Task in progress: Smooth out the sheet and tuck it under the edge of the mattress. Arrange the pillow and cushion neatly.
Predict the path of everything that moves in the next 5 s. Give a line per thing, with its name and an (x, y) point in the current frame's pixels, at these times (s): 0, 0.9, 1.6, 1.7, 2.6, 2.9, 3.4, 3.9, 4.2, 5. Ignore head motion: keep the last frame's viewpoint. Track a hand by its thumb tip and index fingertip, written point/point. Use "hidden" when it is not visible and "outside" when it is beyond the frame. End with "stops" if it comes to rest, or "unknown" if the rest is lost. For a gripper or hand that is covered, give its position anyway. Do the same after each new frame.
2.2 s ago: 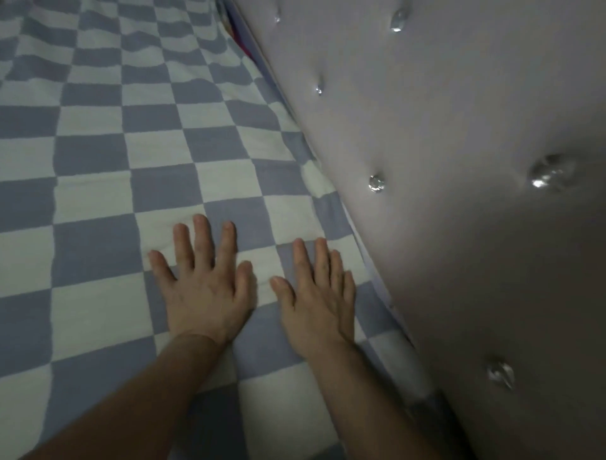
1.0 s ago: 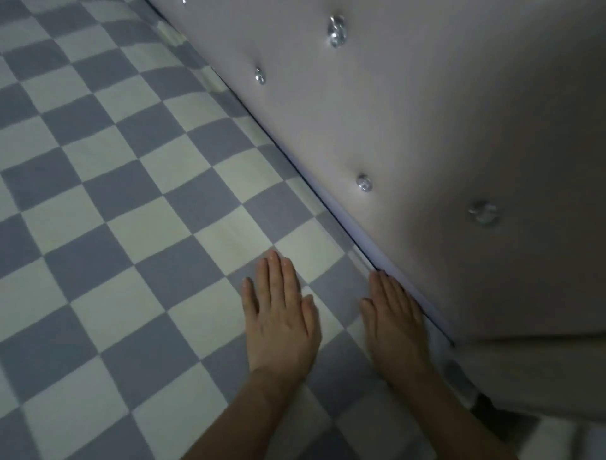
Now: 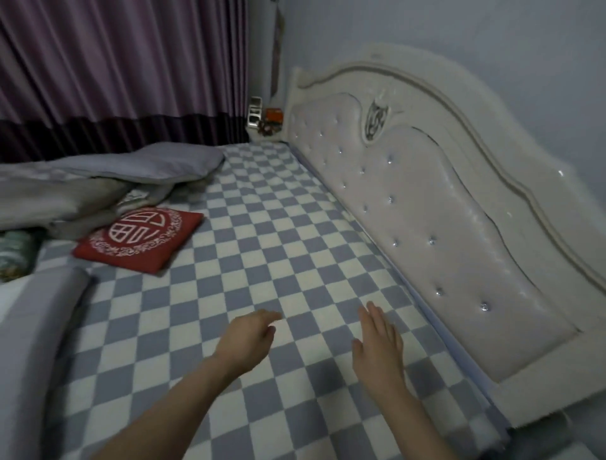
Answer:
white and grey cat pillow: (24, 351) (24, 351) outside outside outside (140, 263) (285, 325) (263, 347) (274, 348) (268, 300)
left hand: (274, 319)/(284, 305) outside (22, 373)/outside (14, 377)/(16, 379) (34, 256)/(24, 276) (144, 229)/(131, 244) (297, 231)/(279, 246) (232, 297)/(235, 288) (256, 339)/(261, 332) (234, 322)/(231, 327)
right hand: (357, 330)/(360, 296) (90, 365)/(90, 331) (48, 380)/(60, 352) (52, 380)/(66, 350) (84, 306)/(101, 284) (190, 257)/(169, 215) (326, 242)/(334, 253) (273, 324)/(281, 318) (325, 399)/(340, 394) (271, 284)/(277, 274)

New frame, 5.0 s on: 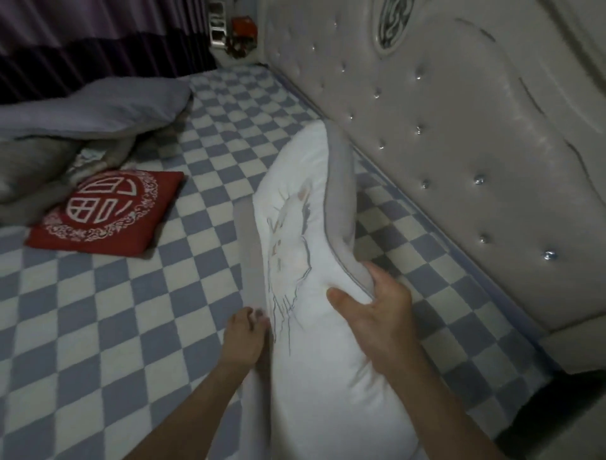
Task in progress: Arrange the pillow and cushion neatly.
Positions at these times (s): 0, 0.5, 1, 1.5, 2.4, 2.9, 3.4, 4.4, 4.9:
white and grey cat pillow: (308, 294) (135, 333) (370, 292) (484, 234) (330, 245) (350, 239) (379, 242) (382, 235) (380, 235)
left hand: (260, 317)/(256, 320) (87, 358)/(78, 352) (380, 301)/(340, 290) (443, 278)/(396, 272) (292, 259)/(273, 271) (345, 260)/(305, 265) (373, 283)/(334, 276) (417, 318)/(403, 277) (432, 317)/(429, 289)
right hand: (323, 287)/(336, 277) (202, 301)/(206, 277) (431, 253)/(437, 243) (596, 181)/outside (426, 240)/(428, 248) (435, 240)/(441, 247) (487, 261)/(490, 264) (478, 270)/(495, 260) (468, 280)/(465, 273)

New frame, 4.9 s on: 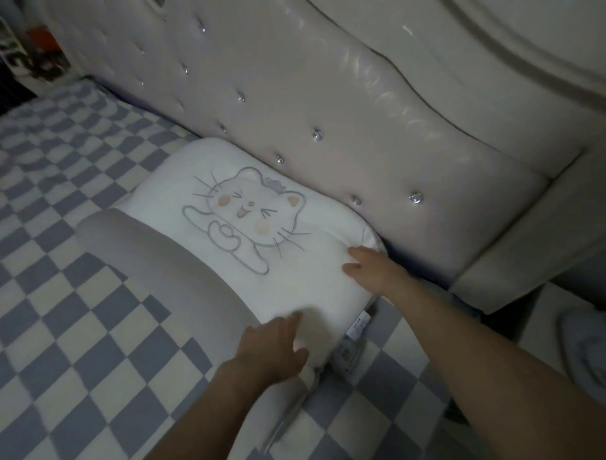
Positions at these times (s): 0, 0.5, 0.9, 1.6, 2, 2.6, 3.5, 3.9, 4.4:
checkered bed sheet: (85, 322) (411, 358) (425, 355) (412, 387) outside stops
left hand: (305, 339)/(300, 298) (362, 333)/(364, 298) (388, 341)/(392, 319) (375, 377)/(395, 341) outside/(248, 444) outside outside outside outside
right hand: (348, 261)/(350, 249) (469, 330)/(470, 322) (462, 320)/(470, 316) (466, 364)/(460, 368) (366, 419)/(355, 385) outside outside outside outside

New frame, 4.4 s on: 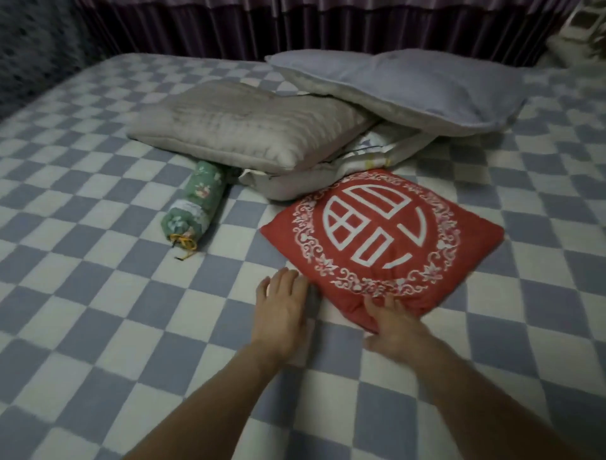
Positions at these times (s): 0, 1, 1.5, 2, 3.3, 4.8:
green floral bolster: (199, 199) (231, 228) (294, 321) hidden hidden hidden
left hand: (303, 307)/(311, 278) (277, 274)/(263, 246) unknown
right hand: (361, 336)/(362, 288) (350, 321)/(369, 283) unknown

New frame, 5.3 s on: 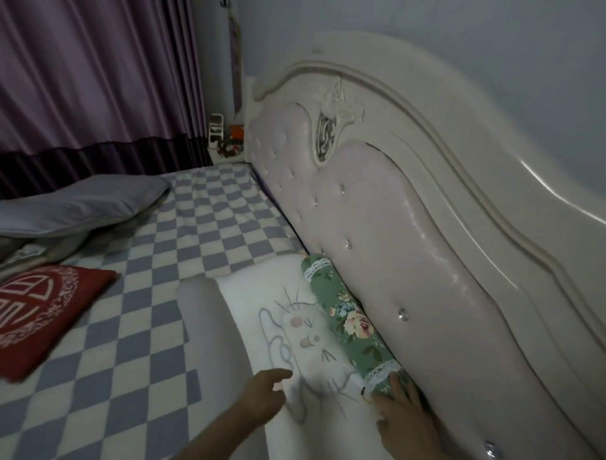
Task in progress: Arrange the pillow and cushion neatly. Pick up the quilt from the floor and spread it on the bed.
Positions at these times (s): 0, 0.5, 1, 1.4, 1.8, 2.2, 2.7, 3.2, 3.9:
green floral bolster: (352, 325) (299, 331) (299, 331) hidden hidden hidden hidden hidden hidden
left hand: (285, 400)/(291, 374) (43, 337)/(90, 301) unknown
right hand: outside/(372, 423) (184, 359)/(182, 318) outside unknown

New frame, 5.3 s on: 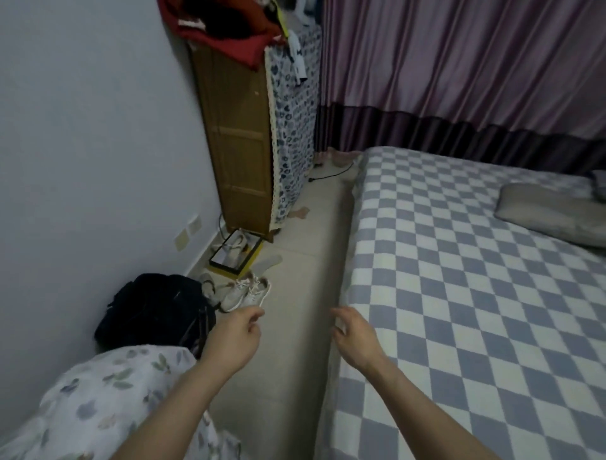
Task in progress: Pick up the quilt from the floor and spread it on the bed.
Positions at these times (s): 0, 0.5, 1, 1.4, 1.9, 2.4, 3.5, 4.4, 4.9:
left hand: (252, 320)/(262, 306) (288, 211)/(295, 209) (318, 159)/(324, 158) (328, 126)/(334, 127) (361, 108)/(366, 110) (376, 99)/(380, 101) (426, 81)/(431, 83) (520, 88)/(525, 92) (585, 95)/(591, 99)
right hand: (332, 327)/(328, 310) (342, 229)/(341, 219) (355, 172)/(357, 168) (359, 141)/(361, 139) (385, 123)/(387, 122) (395, 113)/(398, 112) (429, 103)/(436, 103) (520, 101)/(529, 101) (586, 110)/(596, 110)

